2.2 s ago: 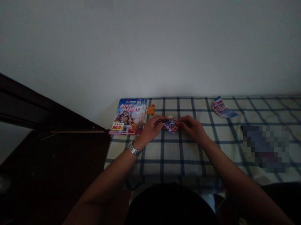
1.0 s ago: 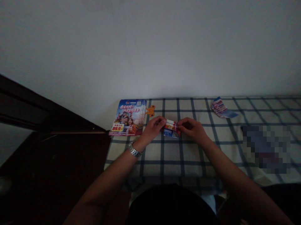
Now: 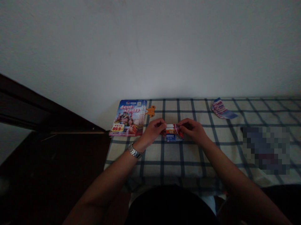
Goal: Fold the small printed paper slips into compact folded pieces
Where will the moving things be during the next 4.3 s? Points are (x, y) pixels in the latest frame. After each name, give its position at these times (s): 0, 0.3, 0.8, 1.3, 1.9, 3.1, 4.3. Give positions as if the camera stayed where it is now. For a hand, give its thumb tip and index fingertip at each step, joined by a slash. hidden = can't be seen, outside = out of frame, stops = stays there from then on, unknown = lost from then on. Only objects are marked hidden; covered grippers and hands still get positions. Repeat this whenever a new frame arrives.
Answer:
small folded colorful printed paper: (173, 132) (174, 132) (174, 131) (175, 133) (174, 134) (174, 132) (178, 127)
left hand: (168, 125)/(165, 128) (169, 125)/(166, 128) (171, 125)/(168, 129) (172, 127)/(169, 130) (173, 128)/(169, 132) (171, 125)/(170, 130) (169, 126)/(171, 125)
right hand: (179, 127)/(178, 126) (179, 126)/(179, 121) (180, 124)/(179, 122) (178, 126)/(178, 127) (176, 127)/(176, 128) (179, 124)/(178, 128) (181, 120)/(177, 124)

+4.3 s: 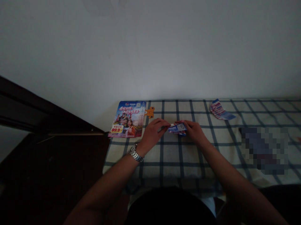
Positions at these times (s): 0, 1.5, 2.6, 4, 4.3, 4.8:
small folded colorful printed paper: (177, 128) (171, 127) stops
right hand: (180, 121)/(176, 125) (178, 126)/(176, 123) (174, 130)/(171, 123) (177, 127)/(174, 124) stops

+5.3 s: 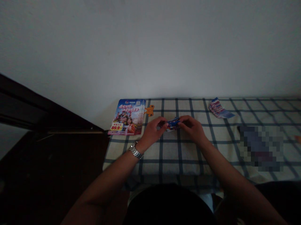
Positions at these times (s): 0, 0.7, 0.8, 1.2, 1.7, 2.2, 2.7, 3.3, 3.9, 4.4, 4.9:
small folded colorful printed paper: (173, 124) (174, 121) (174, 121) (174, 121) (172, 124) (172, 125) (172, 128) (171, 130) stops
left hand: (168, 125)/(167, 123) (168, 125)/(168, 124) (168, 125)/(168, 123) (169, 127)/(170, 124) (171, 132)/(172, 127) (168, 128)/(170, 125) (170, 130)/(170, 126) (171, 130)/(171, 126) (170, 128)/(170, 125) (167, 127)/(168, 127) (168, 127)/(167, 127)
right hand: (179, 124)/(180, 122) (180, 124)/(181, 122) (180, 124)/(181, 123) (178, 127)/(182, 121) (177, 126)/(178, 122) (177, 127)/(175, 123) (179, 125)/(176, 123) (175, 128)/(173, 122) (174, 129)/(172, 123) (174, 128)/(170, 124) (172, 128)/(169, 123)

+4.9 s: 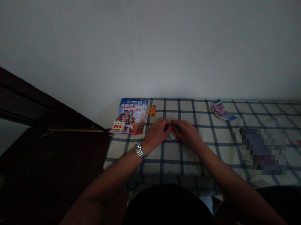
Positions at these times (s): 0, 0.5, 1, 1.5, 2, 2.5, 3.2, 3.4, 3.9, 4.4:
left hand: (169, 127)/(169, 127) (170, 127)/(169, 128) (169, 127)/(169, 128) (169, 127)/(169, 128) (171, 129)/(173, 127) (172, 131)/(172, 124) (172, 132)/(175, 125) (173, 132)/(175, 125) (171, 124)/(170, 125) (171, 124)/(171, 124)
right hand: (174, 129)/(171, 124) (174, 129)/(170, 124) (174, 129)/(171, 125) (173, 130)/(170, 126) (177, 128)/(173, 126) (177, 128)/(175, 127) (177, 126)/(176, 123) (177, 126)/(178, 125) (179, 125)/(180, 125) (180, 125)/(179, 126)

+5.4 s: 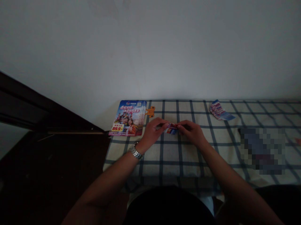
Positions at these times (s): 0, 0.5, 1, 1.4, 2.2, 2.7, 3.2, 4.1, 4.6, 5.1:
left hand: (169, 124)/(169, 125) (169, 131)/(173, 129) (169, 136)/(175, 131) (167, 138)/(174, 131) (167, 138)/(172, 132) (166, 138)/(173, 131) (168, 138)/(173, 130) (169, 136)/(172, 128) (170, 135)/(172, 129) (168, 135)/(169, 130)
right hand: (178, 127)/(177, 126) (180, 129)/(176, 125) (175, 129)/(172, 120) (172, 132)/(169, 119) (173, 130)/(170, 119) (175, 127)/(174, 116) (174, 127)/(174, 116) (180, 134)/(176, 126) (175, 134)/(170, 129) (175, 133)/(171, 131)

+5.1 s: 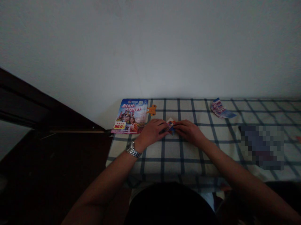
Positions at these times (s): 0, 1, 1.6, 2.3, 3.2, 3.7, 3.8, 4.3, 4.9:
left hand: (169, 133)/(170, 128) (167, 124)/(166, 124) (166, 124)/(165, 123) (168, 123)/(167, 120) (169, 124)/(167, 123) (169, 125)/(167, 124) (170, 124)/(168, 124) (168, 122)/(168, 121) (168, 122)/(168, 122)
right hand: (176, 131)/(172, 129) (174, 121)/(173, 122) (173, 121)/(170, 118) (175, 122)/(177, 120) (173, 125)/(172, 127) (172, 124)/(172, 127) (173, 124)/(172, 127) (175, 122)/(174, 126) (175, 123)/(174, 125)

